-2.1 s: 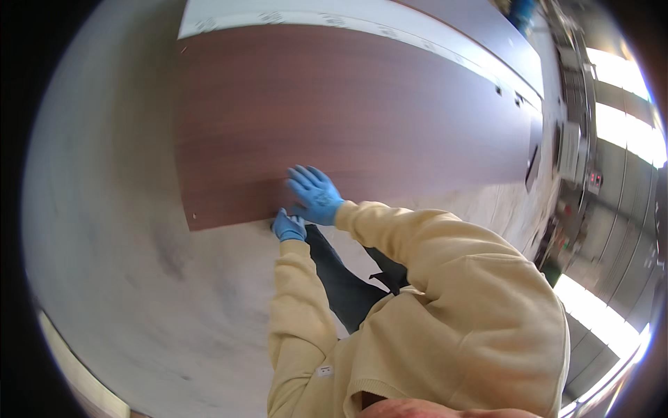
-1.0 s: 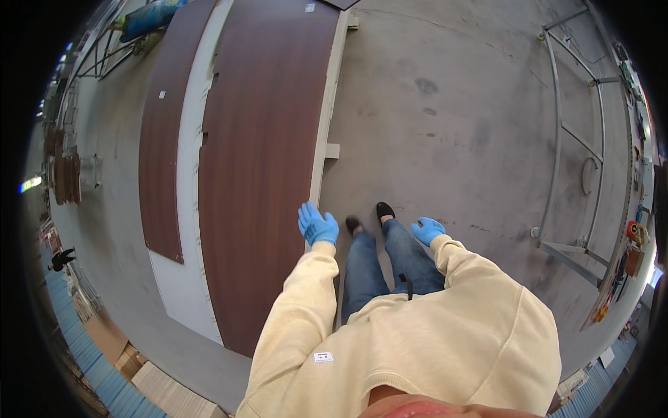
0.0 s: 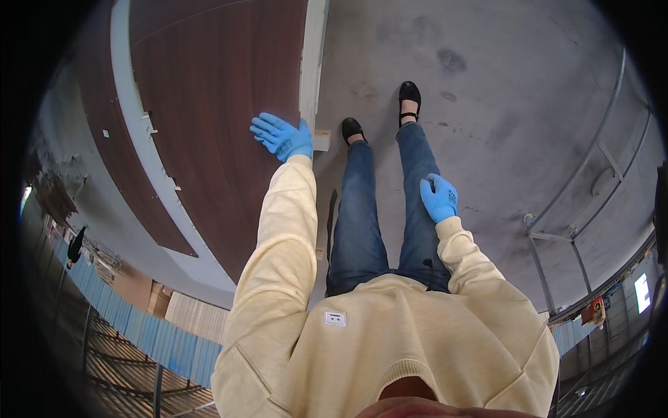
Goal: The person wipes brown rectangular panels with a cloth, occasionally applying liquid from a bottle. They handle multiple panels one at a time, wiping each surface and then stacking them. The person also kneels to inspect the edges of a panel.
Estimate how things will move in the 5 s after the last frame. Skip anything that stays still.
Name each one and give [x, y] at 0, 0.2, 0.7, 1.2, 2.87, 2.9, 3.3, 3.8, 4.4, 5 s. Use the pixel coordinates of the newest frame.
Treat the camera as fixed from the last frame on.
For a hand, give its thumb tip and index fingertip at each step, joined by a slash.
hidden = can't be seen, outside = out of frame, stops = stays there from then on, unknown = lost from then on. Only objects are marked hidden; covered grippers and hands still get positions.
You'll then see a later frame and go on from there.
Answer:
left hand: [300, 118]/[260, 113] [301, 121]/[260, 116] [299, 125]/[258, 120] [317, 67]/[269, 52] unknown
right hand: [423, 182]/[429, 178] [426, 178]/[431, 174] [429, 174]/[434, 172] [428, 132]/[434, 126] unknown

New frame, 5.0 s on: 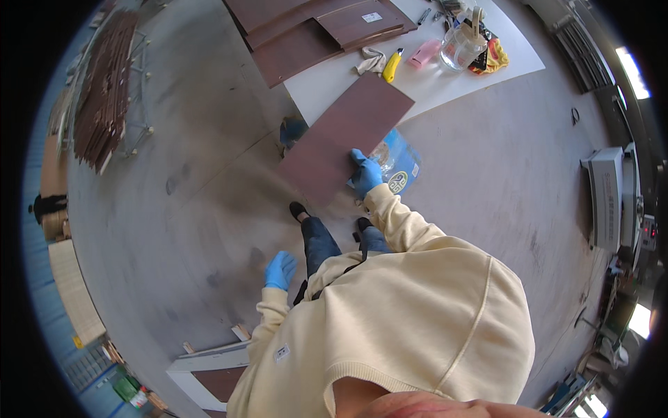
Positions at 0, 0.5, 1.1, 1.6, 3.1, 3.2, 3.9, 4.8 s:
small brown rectangular panel: [344, 138] [354, 133] [362, 122] [359, 114] stops
left hand: [280, 251]/[286, 251] [292, 142]/[300, 145] [304, 128]/[310, 135] [247, 113]/[255, 119] outside outside outside outside
right hand: [352, 151]/[352, 147] [355, 142]/[356, 153] [359, 131]/[371, 156] [346, 105]/[358, 124] outside outside outside outside

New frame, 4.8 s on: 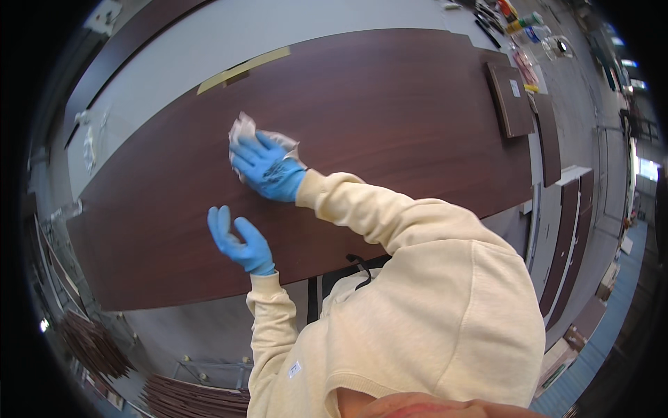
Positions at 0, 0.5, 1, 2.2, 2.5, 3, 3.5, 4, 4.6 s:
off-white wiping cloth: [257, 149] [455, 54] [476, 178] [436, 213] [442, 186] [474, 181] [440, 192] [476, 184] [393, 204]
left hand: [238, 220]/[225, 210] [267, 198]/[253, 183] [265, 197]/[252, 184] [249, 185]/[236, 173] [242, 182]/[230, 171] [244, 178]/[232, 167] [247, 180]/[234, 169] [246, 183]/[234, 172] [274, 188]/[263, 177]
right hand: [247, 177]/[235, 155] [441, 51]/[453, 42] [461, 178]/[478, 171] [414, 227]/[432, 198] [425, 191]/[446, 181] [464, 180]/[483, 176] [424, 196]/[444, 185] [465, 182]/[482, 182] [374, 221]/[390, 203]

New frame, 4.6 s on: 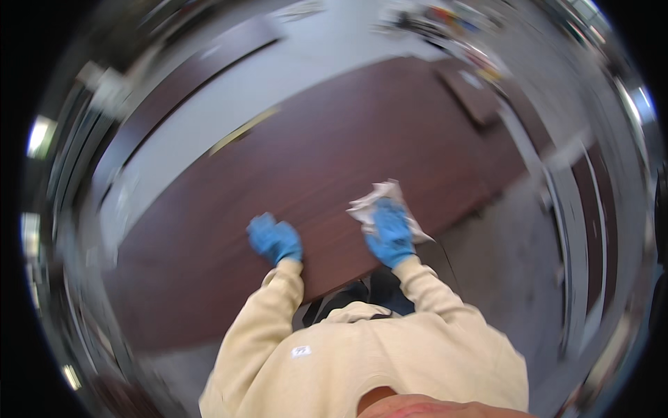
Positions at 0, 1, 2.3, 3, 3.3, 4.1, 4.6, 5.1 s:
off-white wiping cloth: [384, 211] [329, 224] hidden hidden hidden hidden hidden hidden
left hand: [281, 224]/[271, 217] [382, 338]/[379, 347] outside outside outside outside outside outside
right hand: [369, 228]/[378, 208] [318, 224]/[304, 212] [182, 416]/[176, 414] outside outside outside stops

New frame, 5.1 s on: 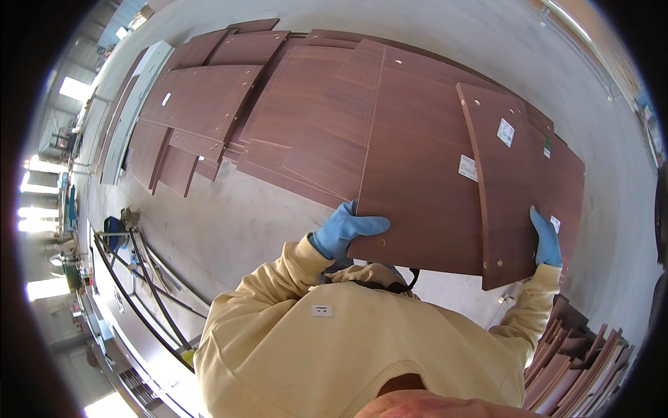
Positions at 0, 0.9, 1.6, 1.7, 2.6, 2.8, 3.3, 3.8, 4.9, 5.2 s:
pair of stacked brown panels with labels: [451, 172] [242, 106] [225, 115] [228, 110] [228, 108] [230, 104] [224, 108] [225, 108] [353, 130] [307, 112]
left hand: [383, 223]/[394, 208] [180, 163]/[189, 150] [180, 164]/[186, 157] [183, 158]/[190, 154] [180, 151]/[192, 151] [181, 148]/[192, 147] [180, 150]/[190, 154] [186, 145]/[192, 151] [280, 134]/[283, 144] [195, 124]/[201, 123]
right hand: [535, 209]/[530, 202] [267, 64]/[278, 75] [247, 81]/[271, 81] [248, 75]/[271, 76] [266, 71]/[281, 78] [274, 66]/[286, 76] [261, 65]/[279, 72] [255, 77]/[280, 77] [434, 161]/[455, 172] [372, 94]/[390, 89]

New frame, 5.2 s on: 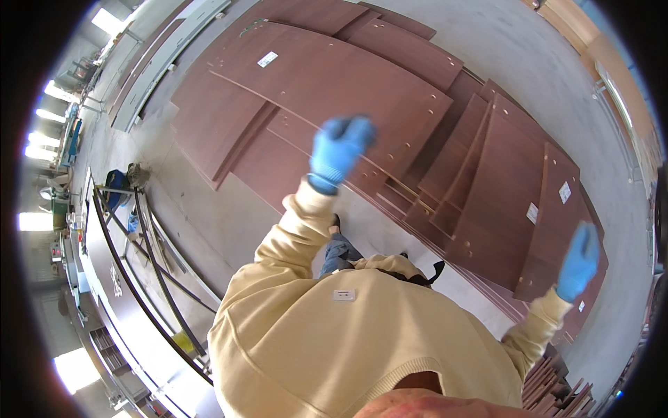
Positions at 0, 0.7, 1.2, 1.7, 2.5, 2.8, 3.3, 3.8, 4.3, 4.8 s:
long brown panel with drilled holes and label: [329, 89] [324, 87] [306, 74] [170, 133] [123, 147] [120, 142] [106, 130] [92, 130] [88, 127] [86, 125]
left hand: [364, 128]/[364, 127] [264, 91]/[271, 92] [232, 80]/[237, 76] [125, 165]/[129, 157] [115, 183]/[119, 180] [123, 177]/[127, 175] [100, 145]/[102, 143] [85, 140]/[86, 140] stops
right hand: [580, 230]/[583, 225] [422, 133]/[425, 140] [413, 122]/[413, 126] [245, 132]/[250, 132] [117, 117]/[123, 113] [114, 108]/[119, 108] [122, 103]/[124, 105] [111, 110]/[113, 112] [99, 112]/[101, 113] [95, 113]/[97, 113]

